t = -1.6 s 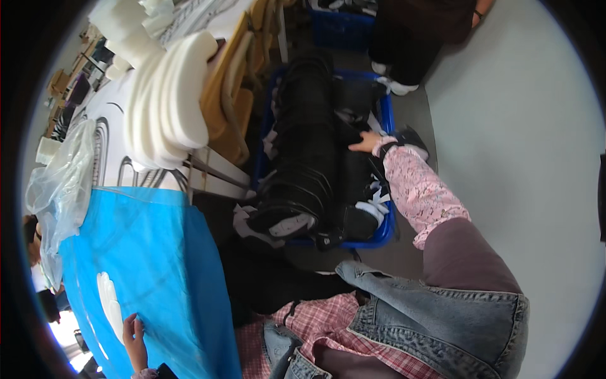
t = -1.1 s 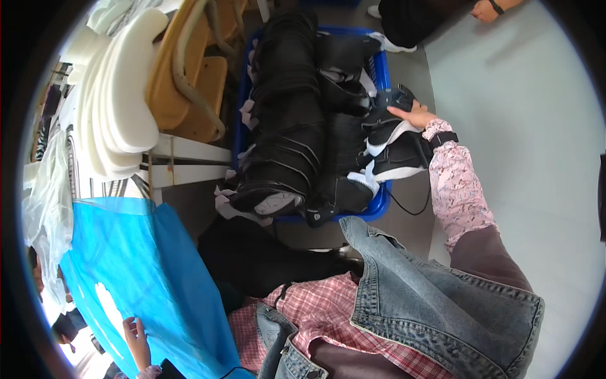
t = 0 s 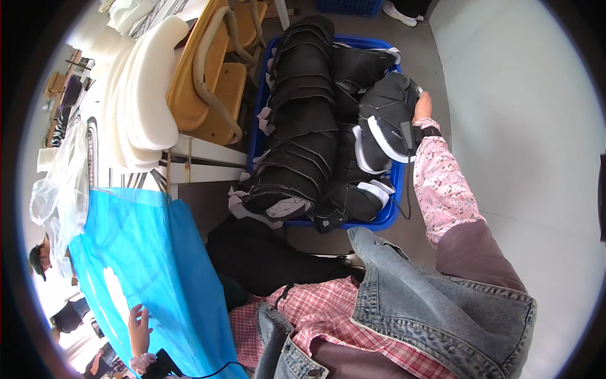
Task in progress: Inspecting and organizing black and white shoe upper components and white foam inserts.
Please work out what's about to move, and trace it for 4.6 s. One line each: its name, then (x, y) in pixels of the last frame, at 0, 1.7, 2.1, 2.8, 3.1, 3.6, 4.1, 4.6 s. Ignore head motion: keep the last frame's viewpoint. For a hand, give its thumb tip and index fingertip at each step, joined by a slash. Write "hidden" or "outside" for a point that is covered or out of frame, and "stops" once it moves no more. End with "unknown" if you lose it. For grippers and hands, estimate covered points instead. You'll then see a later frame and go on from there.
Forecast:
stack of thin white inserts: (116, 295) (116, 295) (116, 295) (116, 295) (116, 295) (130, 299) (139, 316) (67, 263)

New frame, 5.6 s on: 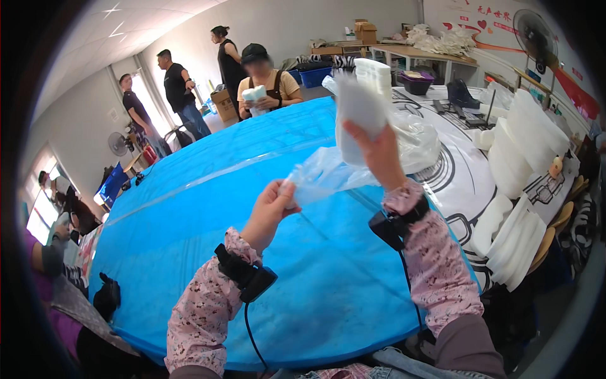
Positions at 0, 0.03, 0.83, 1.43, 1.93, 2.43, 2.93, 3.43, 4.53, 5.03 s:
stack of thin white inserts: (360, 118) (345, 119) (226, 213) (283, 192) (256, 198) hidden hidden hidden hidden hidden
translucent plastic bag of inserts: (398, 142) (390, 140) (281, 212) (284, 227) (296, 214) (315, 202) (325, 198) (299, 215) (329, 194) (317, 192)
left hand: (291, 182)/(297, 184) (282, 181)/(289, 183) (122, 242)/(125, 236) (142, 239)/(149, 236) (181, 214)/(207, 223) (256, 200)/(271, 192) (299, 183)/(311, 175) (211, 175)/(220, 174) (306, 212)/(297, 191) (251, 169)/(249, 156)
right hand: (347, 121)/(354, 110) (340, 128)/(346, 117) (237, 219)/(226, 211) (317, 189)/(341, 165) (334, 144)/(311, 79) (355, 145)/(333, 93) (385, 143)/(356, 95) (362, 153)/(372, 121) (368, 218)/(369, 196) (440, 168)/(446, 152)

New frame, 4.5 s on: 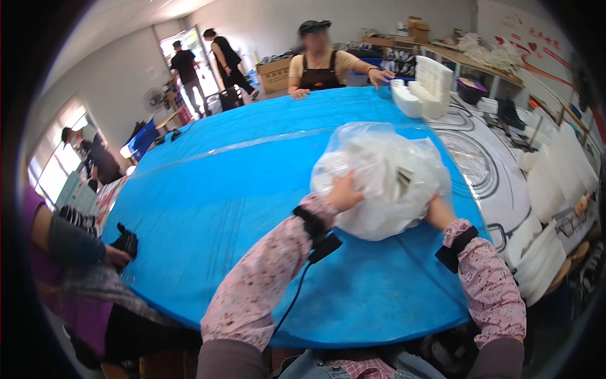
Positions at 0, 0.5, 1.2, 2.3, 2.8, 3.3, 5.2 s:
translucent plastic bag of inserts: (381, 180) (381, 173) (372, 181) (383, 200) (380, 196) (373, 188) (455, 115)
left hand: (359, 193)/(351, 170) (327, 138)/(324, 125) (459, 196)/(453, 188) (382, 167)/(383, 163) (347, 161)/(352, 157) (304, 158)/(305, 153) (276, 273)/(271, 243)
right hand: (413, 211)/(417, 189) (492, 176)/(499, 163) (409, 193)/(422, 135) (406, 186)/(400, 176) (375, 181)/(370, 167) (450, 209)/(452, 213) (464, 9)/(462, 20)

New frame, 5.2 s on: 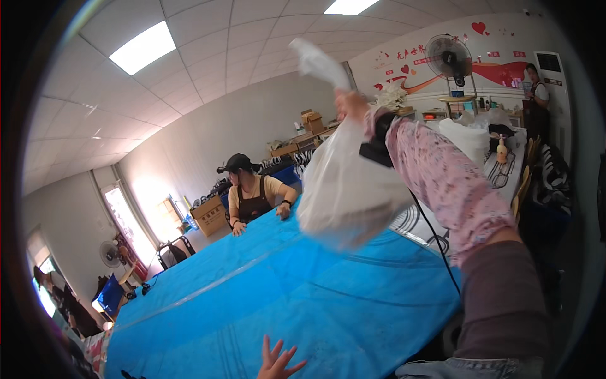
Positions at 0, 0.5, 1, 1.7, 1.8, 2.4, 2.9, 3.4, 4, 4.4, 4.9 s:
translucent plastic bag of inserts: (350, 185) (393, 176) stops
short stack of white foam pads: (474, 221) (474, 221) (474, 221) (474, 221) (474, 221) (465, 216) (437, 204) (410, 194) (353, 277) (356, 274) (349, 282)
left hand: (277, 361)/(263, 344) (287, 365)/(288, 353) (302, 369)/(313, 363) (292, 376)/(296, 371) (290, 377)/(294, 371) outside/(290, 377) outside/(292, 377) (295, 377)/(300, 372) (316, 328)/(314, 309) (354, 291)/(350, 275) (346, 297)/(341, 282)
right hand: (314, 105)/(317, 113) outside outside (417, 290)/(413, 289) (440, 268)/(436, 264) (460, 232)/(481, 213) (430, 231)/(431, 202) (425, 214)/(417, 188) (382, 300)/(365, 283) (377, 307)/(362, 287) (468, 158)/(485, 143)

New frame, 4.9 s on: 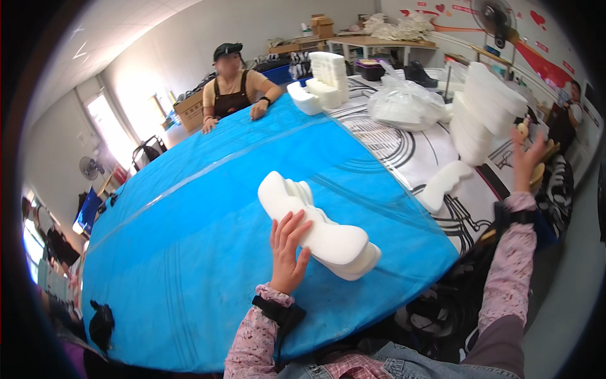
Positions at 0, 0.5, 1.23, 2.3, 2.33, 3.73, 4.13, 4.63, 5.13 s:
short stack of white foam pads: (317, 227) (320, 224) (318, 223) (338, 206) stops
medium stack of white foam pads: (494, 95) (497, 94) (498, 77) (356, 167) (350, 172) (358, 176) stops
tall stack of white foam pads: (472, 135) (472, 135) (472, 135) (472, 135) (472, 135) (461, 117) (385, 155) (400, 158) (400, 158)
single white foam pad: (443, 183) (443, 183) (443, 183) (443, 183) (443, 183) (443, 183) (443, 183) (445, 185) (497, 122)
left hand: (310, 243)/(309, 220) (313, 245)/(311, 222) (313, 244)/(312, 220) (315, 199)/(292, 172) (314, 199)/(294, 168) (358, 207)/(359, 179) (355, 204)/(356, 176) (336, 197)/(332, 165) (229, 297)/(211, 280)
right hand: (508, 129)/(532, 126) (499, 110)/(516, 110) (498, 91)/(508, 89) (380, 207)/(369, 175) (378, 203)/(369, 168) (464, 139)/(479, 131) (405, 193)/(412, 163) (464, 175)/(466, 159) (511, 132)/(508, 135)

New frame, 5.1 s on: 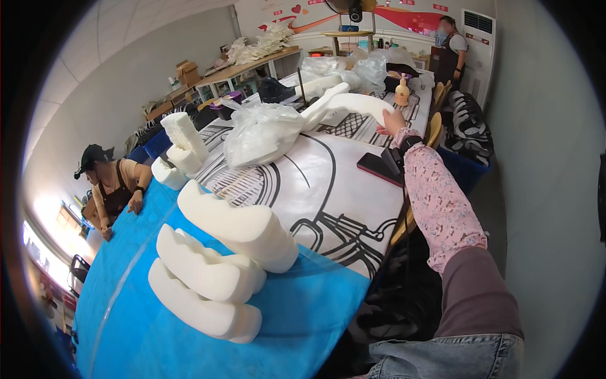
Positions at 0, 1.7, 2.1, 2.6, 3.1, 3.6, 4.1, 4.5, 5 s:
single white foam pad: (360, 105) (337, 113) (323, 110) (314, 148) (322, 185) (322, 157) (158, 362) outside outside
small bunch of white foam pads: (322, 104) (320, 112) (325, 138) (325, 138) (296, 171) (309, 159) (135, 354) outside outside
left hand: outside outside outside outside outside outside outside/(163, 352) outside/(163, 365) outside/(173, 372)
right hand: (379, 108)/(378, 112) (346, 117)/(340, 116) (373, 116)/(366, 119) (348, 137)/(346, 137) (363, 159)/(353, 168) (338, 162)/(347, 148) (246, 355)/(221, 318) outside/(174, 378) outside/(188, 377)

